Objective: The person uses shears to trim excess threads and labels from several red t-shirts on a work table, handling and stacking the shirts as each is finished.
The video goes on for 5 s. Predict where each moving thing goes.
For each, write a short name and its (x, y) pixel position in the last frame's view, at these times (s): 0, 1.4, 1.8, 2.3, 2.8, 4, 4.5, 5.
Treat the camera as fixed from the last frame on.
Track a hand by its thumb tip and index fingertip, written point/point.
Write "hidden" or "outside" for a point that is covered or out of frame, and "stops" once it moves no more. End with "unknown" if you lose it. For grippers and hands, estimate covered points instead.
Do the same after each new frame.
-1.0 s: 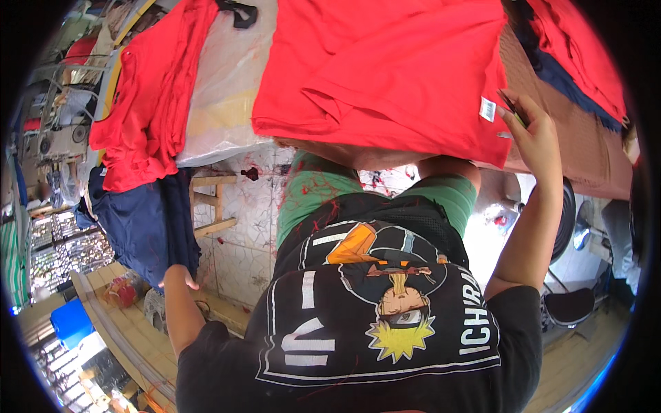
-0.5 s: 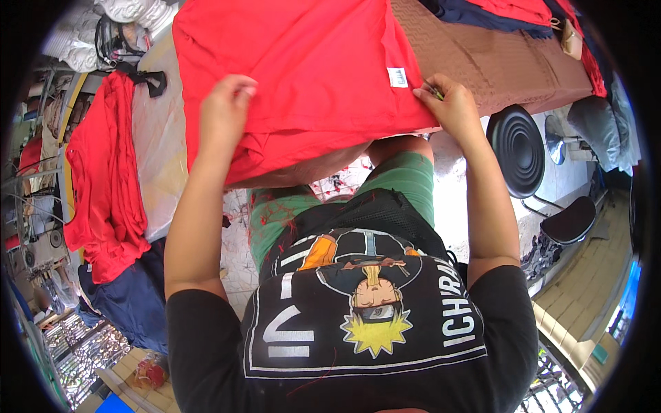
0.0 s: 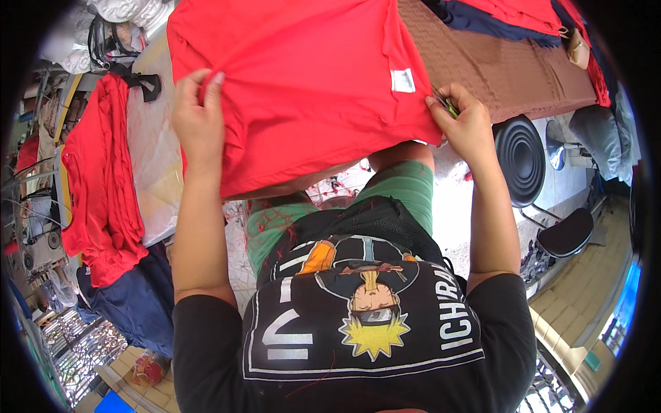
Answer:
red t-shirt: (305, 88) (293, 92) (294, 92) (280, 101) (287, 89) (283, 107) (260, 94) (285, 83)
small thread snips: (446, 103) (398, 118) (394, 119) (401, 100) (435, 102) (336, 163) (401, 92) (339, 103)
left hand: (222, 78)/(210, 73) (361, 120)/(357, 112) (353, 105)/(350, 104) (233, 193)/(232, 190) (283, 121)/(282, 90) (258, 195)/(247, 166) (211, 180)/(208, 161) (258, 132)/(265, 117)
right hand: (427, 100)/(435, 99) (387, 120)/(386, 111) (384, 125)/(385, 112) (393, 113)/(398, 96) (421, 109)/(414, 92) (333, 166)/(320, 147) (373, 93)/(347, 74) (340, 105)/(322, 94)

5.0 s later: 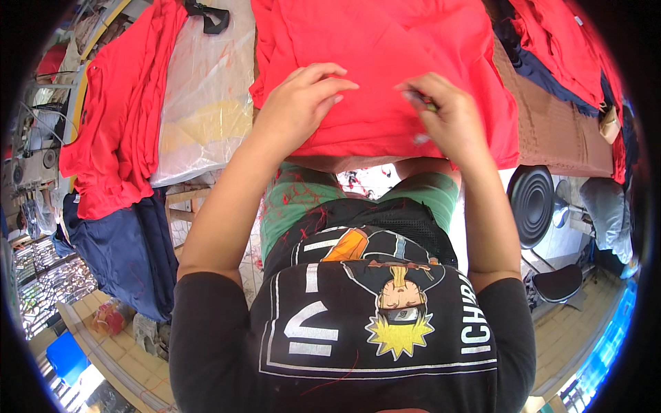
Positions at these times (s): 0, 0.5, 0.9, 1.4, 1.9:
red t-shirt: (377, 64) (376, 70) (376, 75) (375, 80) (375, 81)
small thread snips: (421, 101) (405, 114) (388, 135) (377, 143) (383, 170)
left hand: (334, 99)/(346, 88) (336, 92)/(337, 85) (330, 116)/(325, 109) (341, 125)/(335, 125) (357, 131)/(337, 125)
right hand: (420, 104)/(409, 87) (392, 115)/(387, 101) (391, 139)/(380, 124) (372, 148)/(368, 130) (386, 172)/(372, 155)

